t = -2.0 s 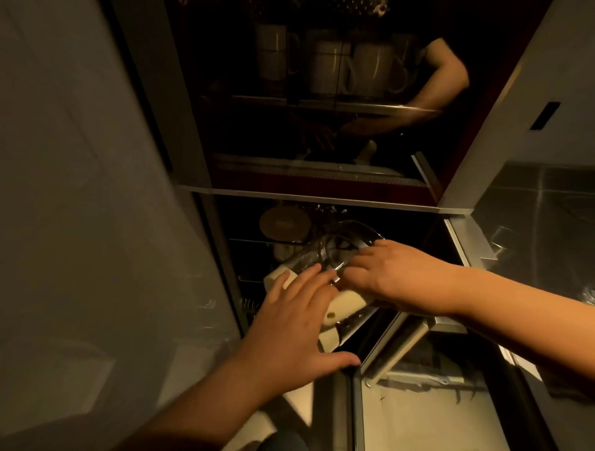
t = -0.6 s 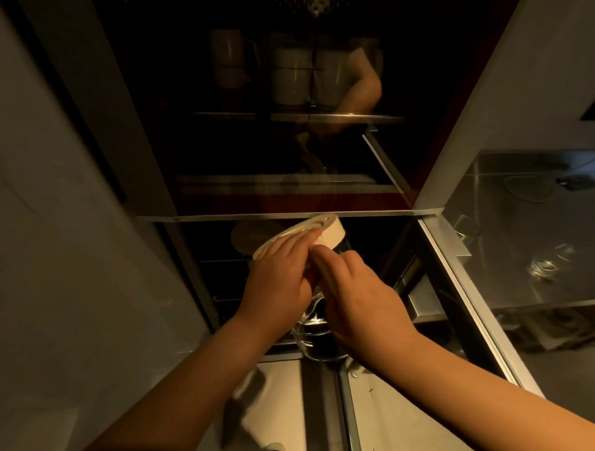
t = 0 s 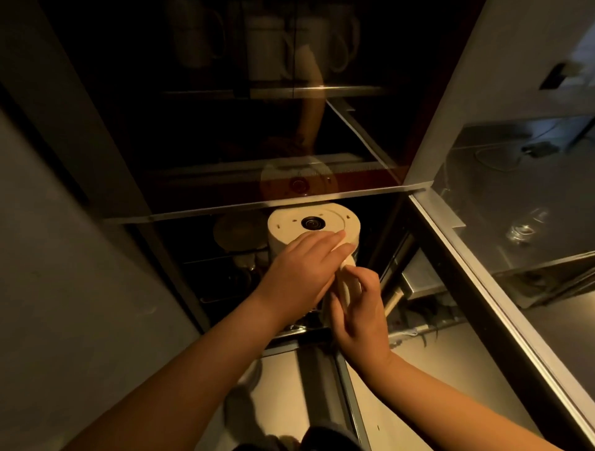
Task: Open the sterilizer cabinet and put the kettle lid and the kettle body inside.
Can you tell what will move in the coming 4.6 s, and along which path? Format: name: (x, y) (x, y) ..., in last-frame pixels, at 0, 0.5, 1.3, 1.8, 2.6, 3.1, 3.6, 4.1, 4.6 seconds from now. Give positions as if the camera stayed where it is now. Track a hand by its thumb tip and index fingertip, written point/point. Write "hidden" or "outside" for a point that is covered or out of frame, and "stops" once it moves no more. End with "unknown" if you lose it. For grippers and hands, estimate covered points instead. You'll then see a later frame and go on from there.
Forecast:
glass kettle with cream base and handle: (313, 260) (323, 253) (336, 229) (327, 219) (326, 222) (328, 222) (323, 225) (315, 226) (311, 224)
left hand: (332, 269)/(347, 243) (341, 265)/(355, 248) (345, 242)/(362, 221) (328, 269)/(331, 227) (338, 262)/(334, 215) (340, 274)/(341, 225) (326, 268)/(333, 229) (312, 268)/(323, 234) (314, 259)/(322, 229)
right hand: (332, 291)/(344, 261) (339, 286)/(350, 259) (346, 259)/(357, 236) (325, 233)/(341, 209) (331, 223)/(343, 212) (331, 256)/(348, 227) (328, 255)/(334, 228) (332, 264)/(322, 236) (332, 262)/(319, 237)

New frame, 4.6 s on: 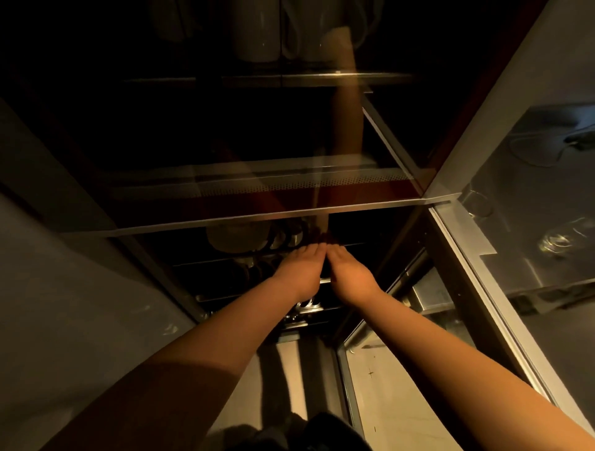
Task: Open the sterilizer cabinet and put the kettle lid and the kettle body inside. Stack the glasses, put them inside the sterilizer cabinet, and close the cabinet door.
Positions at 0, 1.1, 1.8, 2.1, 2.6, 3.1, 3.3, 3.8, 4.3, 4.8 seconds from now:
tall clear glass tumbler: (477, 205) hidden (463, 213) (463, 213) (462, 215) (537, 205) (534, 214) (517, 223) (507, 226) (512, 225)
short clear glass with dark sticker: (560, 240) (560, 240) (557, 242) (533, 245) (499, 247) (493, 253) (496, 253) (489, 250) stops
left hand: (313, 272)/(324, 238) (519, 213)/(521, 177) (480, 218)/(484, 188) (479, 220)/(483, 188) (481, 220)/(483, 188) (558, 217)/(573, 175) (551, 225)/(571, 186) (529, 233)/(549, 194) (518, 236)/(536, 198) (519, 241)/(539, 184)
right hand: (334, 275)/(321, 245) (593, 238)/outside (567, 240)/(571, 236) (547, 240)/(548, 240) (513, 247)/(521, 232) (494, 246)/(525, 228) (497, 243)/(522, 225) (489, 236)/(509, 223) (481, 233)/(515, 219) (488, 229)/(518, 216)

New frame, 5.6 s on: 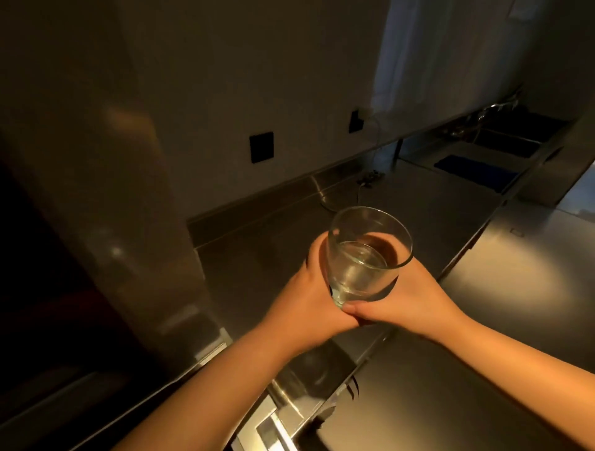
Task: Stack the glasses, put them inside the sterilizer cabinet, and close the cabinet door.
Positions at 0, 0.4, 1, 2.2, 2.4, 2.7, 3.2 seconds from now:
tall clear glass tumbler: (366, 253) (348, 297) hidden hidden hidden hidden hidden
short clear glass with dark sticker: (351, 290) (322, 381) hidden hidden hidden hidden hidden
red-trimmed glass sterilizer door with control panel: (46, 270) (46, 270) (46, 270) (46, 270) (46, 270) outside outside
left hand: (372, 321)/(340, 226) (372, 419)/(285, 237) unknown
right hand: (339, 300)/(343, 242) (304, 403)/(285, 268) unknown

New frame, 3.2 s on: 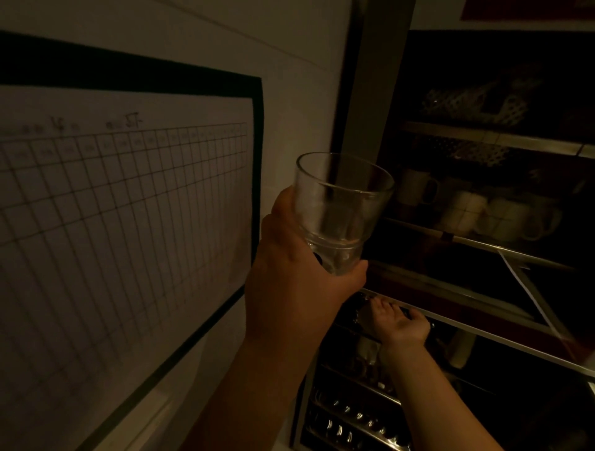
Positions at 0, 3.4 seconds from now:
tall clear glass tumbler: (341, 206) (286, 235)
short clear glass with dark sticker: (336, 258) (282, 288)
red-trimmed glass sterilizer door with control panel: (488, 181) (524, 176)
left hand: (378, 268)/(303, 182) (334, 305)/(246, 206)
right hand: (402, 309)/(385, 309) (308, 210)/(303, 185)

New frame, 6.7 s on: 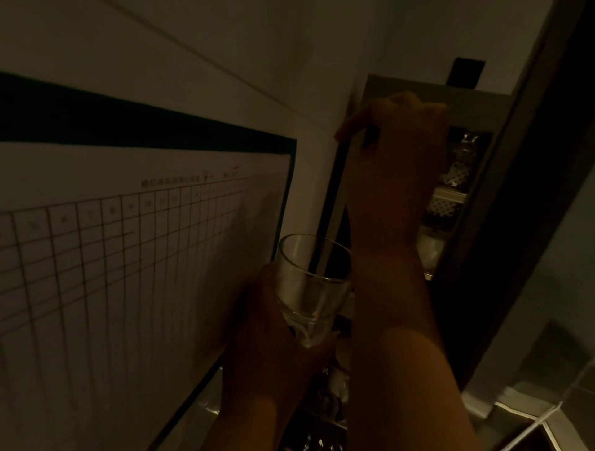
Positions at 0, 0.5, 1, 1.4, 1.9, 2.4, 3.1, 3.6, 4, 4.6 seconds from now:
tall clear glass tumbler: (313, 284) (313, 288) (314, 283) (329, 285) (376, 264) (445, 212) (508, 165) (533, 163) (529, 169) (518, 171)
short clear glass with dark sticker: (308, 327) (307, 331) (308, 327) (322, 329) (373, 299) (435, 242) (465, 198) (458, 169) (462, 163) (457, 158)
left hand: (344, 334)/(278, 259) (344, 341)/(286, 267) (345, 343)/(283, 258) (358, 346)/(300, 261) (408, 310)/(355, 241) (460, 251)/(426, 198) (491, 219)/(463, 172) (479, 191)/(455, 144) (480, 185)/(458, 140) (476, 179)/(448, 138)
right hand: (386, 151)/(346, 133) (404, 160)/(363, 151) (410, 200)/(375, 188) (376, 223)/(356, 221) (415, 247)/(404, 218) (431, 229)/(453, 191) (489, 177)/(521, 152) (512, 170)/(554, 146) (497, 179)/(550, 158) (488, 183)/(541, 161)

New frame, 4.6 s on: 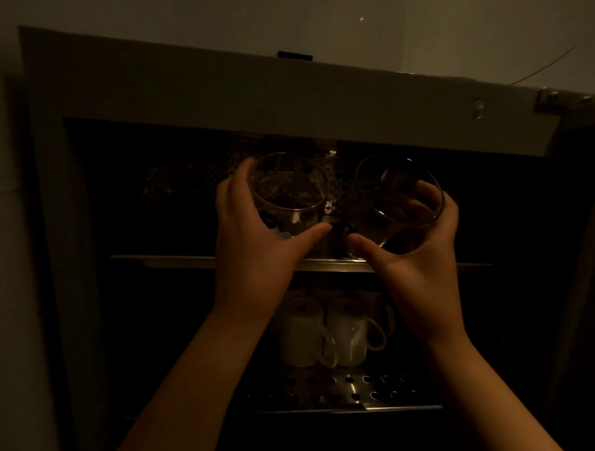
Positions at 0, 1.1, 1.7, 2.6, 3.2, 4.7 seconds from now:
tall clear glass tumbler: (390, 205) (369, 209) (364, 212) (355, 214) (355, 214) hidden
short clear glass with dark sticker: (288, 195) (286, 210) (282, 216) (281, 220) (281, 220) hidden
left hand: (330, 230)/(262, 158) (322, 227)/(250, 194) (310, 224)/(246, 205) (320, 283)/(288, 242) (325, 309)/(293, 246) unknown
right hand: (351, 239)/(416, 179) (336, 228)/(414, 171) (334, 220)/(403, 179) (347, 277)/(357, 239) (353, 307)/(367, 255) unknown

